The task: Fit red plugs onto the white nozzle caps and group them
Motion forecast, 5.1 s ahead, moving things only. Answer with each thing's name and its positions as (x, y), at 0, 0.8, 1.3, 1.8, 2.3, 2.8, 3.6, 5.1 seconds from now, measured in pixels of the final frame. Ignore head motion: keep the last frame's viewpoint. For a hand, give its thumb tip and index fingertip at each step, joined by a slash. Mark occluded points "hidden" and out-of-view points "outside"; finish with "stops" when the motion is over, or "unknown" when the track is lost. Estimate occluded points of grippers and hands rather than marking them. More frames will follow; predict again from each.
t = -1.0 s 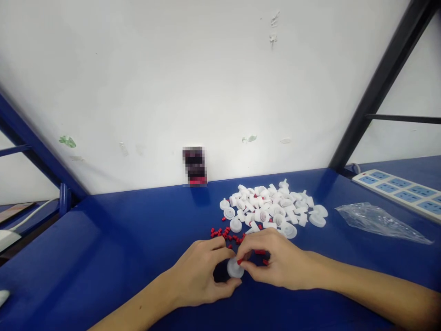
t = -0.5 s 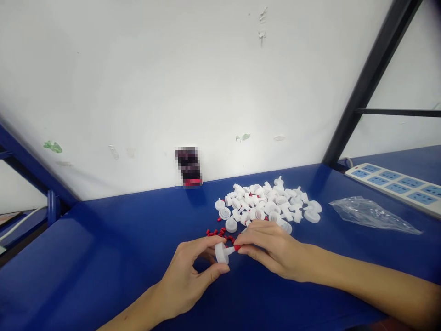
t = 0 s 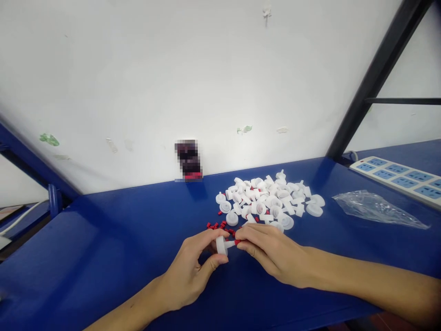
white nozzle cap: (222, 246) (228, 247) (222, 244) (219, 249) (221, 259) (220, 266) (216, 277) (197, 210)
small red plug: (237, 242) (239, 238) (239, 233) (235, 249) (236, 252) (234, 261) (231, 262) hidden
left hand: (225, 255)/(230, 236) (231, 258)/(233, 234) (227, 252)/(230, 230) (224, 253)/(229, 249) (225, 255)/(226, 264) (224, 261)/(226, 264) (227, 271)/(228, 271) (199, 210)/(205, 205)
right hand: (240, 244)/(234, 248) (236, 235)/(255, 258) (241, 231)/(247, 245) (240, 252)/(235, 253) (239, 253)/(236, 258) (237, 262)/(244, 276) (232, 266)/(250, 283) (237, 216)/(235, 217)

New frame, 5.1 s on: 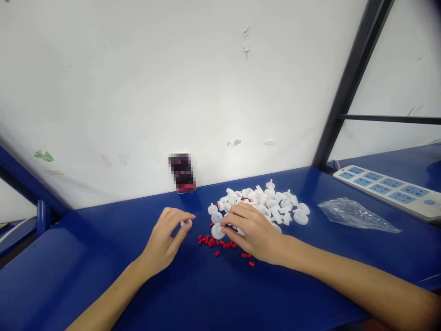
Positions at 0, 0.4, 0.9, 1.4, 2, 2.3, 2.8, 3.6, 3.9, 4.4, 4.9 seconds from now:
white nozzle cap: (218, 231) (209, 246) (195, 242) (204, 253) (211, 264) (214, 267) (224, 260) (224, 260) (215, 267) (218, 273) (218, 270)
small red plug: hidden hidden hidden (223, 244) (218, 244) (218, 249) (216, 243) (247, 280) (257, 266) (269, 249) (263, 246)
left hand: (188, 223)/(195, 218) (209, 260)/(214, 233) (203, 242)/(199, 250) (209, 257)/(204, 262) (222, 281)/(214, 267) (212, 263)/(213, 269) (221, 273)/(220, 265) (225, 267)/(219, 274) (215, 277)/(207, 272) (221, 291)/(209, 274) (221, 279)/(219, 269)
right hand: (224, 228)/(224, 229) (219, 247)/(217, 250) (220, 258)/(217, 258) (221, 243)/(221, 243) (219, 248)/(218, 249) (220, 262)/(215, 251) (229, 260)/(211, 244) (228, 262)/(215, 249) (250, 267)/(243, 259) (274, 248)/(275, 259) (271, 247)/(273, 256)

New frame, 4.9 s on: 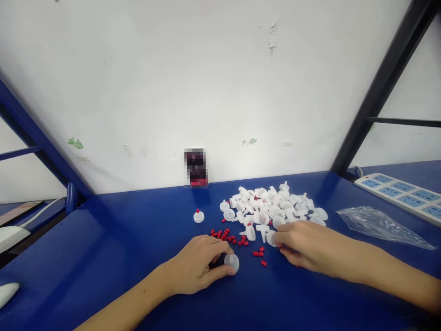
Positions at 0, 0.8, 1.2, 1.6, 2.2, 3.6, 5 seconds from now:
white nozzle cap: (232, 263) (231, 264) (232, 265) (232, 264) (225, 250) (231, 258) (189, 213)
small red plug: (278, 246) (231, 257) (231, 258) (234, 253) (238, 245) (244, 255) (196, 209)
left hand: (235, 271)/(233, 262) (236, 276)/(222, 268) (236, 276)/(224, 267) (235, 275)/(225, 267) (227, 260)/(229, 251) (240, 271)/(236, 278) (200, 211)/(199, 213)
right hand: (287, 247)/(289, 256) (235, 258)/(233, 266) (239, 259)/(239, 271) (239, 258)/(243, 271) (244, 247)/(240, 249) (248, 256)/(254, 272) (257, 226)/(253, 227)

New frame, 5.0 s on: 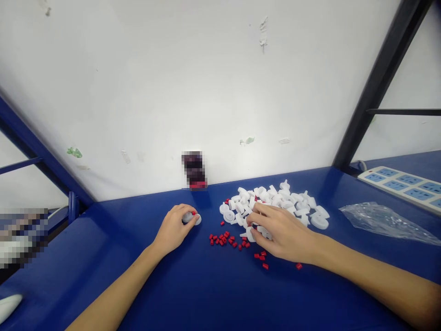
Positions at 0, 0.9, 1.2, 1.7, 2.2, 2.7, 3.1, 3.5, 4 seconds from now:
small red plug: (194, 212) (182, 210) (177, 209) stops
white nozzle cap: (250, 234) (245, 236) (240, 251) (217, 237) (213, 253) (222, 266) (231, 275) (233, 262) (222, 262)
small red plug: hidden hidden hidden hidden (266, 262) (263, 262) (264, 274) (240, 255) (240, 257)
left hand: (198, 215)/(197, 216) (198, 219)/(205, 219) (222, 262)/(222, 256) (211, 229)/(208, 245) (209, 234)/(201, 256) (233, 267)/(211, 280) (236, 299)/(219, 273) (234, 272)/(238, 259) (229, 281)/(229, 259)
right hand: (255, 228)/(252, 229) (252, 242)/(245, 232) (247, 258)/(235, 247) (255, 257)/(253, 260) (269, 270)/(260, 270) (270, 266)/(275, 275) (271, 278)/(269, 281) (248, 257)/(236, 258) (244, 261)/(239, 259)

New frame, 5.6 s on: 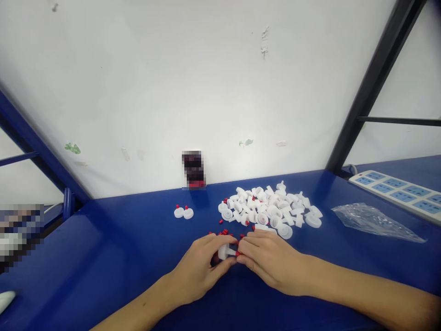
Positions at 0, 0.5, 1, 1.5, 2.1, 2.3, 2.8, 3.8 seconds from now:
white nozzle cap: (225, 251) (228, 256) (233, 253) (238, 258) (240, 265) (239, 265) (242, 268) (241, 247)
small red plug: (238, 254) (236, 270) (239, 271) (240, 279) (244, 286) (243, 286) (245, 291) (242, 263)
left hand: (233, 260)/(237, 246) (229, 270)/(240, 241) (233, 280)/(237, 234) (233, 285)/(237, 268) (230, 293)/(240, 275) (230, 295)/(237, 277) (236, 299)/(236, 281) (241, 271)/(237, 242)
right hand: (239, 259)/(246, 266) (241, 273)/(242, 265) (247, 274)/(238, 253) (250, 288)/(250, 268) (251, 289)/(250, 272) (251, 291)/(252, 275) (254, 302)/(254, 276) (242, 270)/(247, 256)

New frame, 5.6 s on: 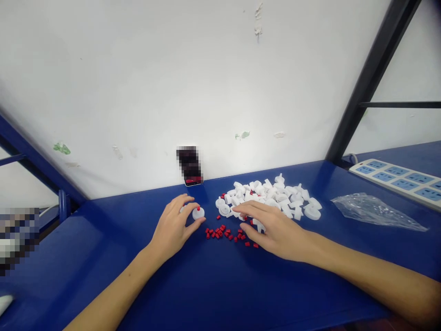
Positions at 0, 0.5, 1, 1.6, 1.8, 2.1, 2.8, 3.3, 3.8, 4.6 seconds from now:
white nozzle cap: (225, 210) (225, 210) (225, 205) (238, 219) (241, 225) (241, 227) (239, 253) (239, 268) (241, 275) (227, 240)
small red plug: hidden hidden hidden hidden hidden hidden (222, 237) (225, 256) (226, 268) (214, 239)
left hand: (202, 216)/(200, 208) (196, 212)/(195, 201) (203, 232)/(212, 227) (205, 228)/(210, 228) (204, 230)/(209, 223) (198, 225)/(202, 222) (223, 236)/(226, 239) (228, 254)/(227, 264) (227, 272)/(218, 287) (213, 240)/(217, 245)
right hand: (244, 226)/(231, 211) (225, 208)/(224, 202) (224, 200)/(224, 204) (239, 218)/(234, 214) (242, 223)/(238, 223) (243, 225)/(240, 225) (244, 249)/(235, 255) (242, 262)/(234, 267) (240, 272)/(245, 276) (236, 237)/(228, 233)

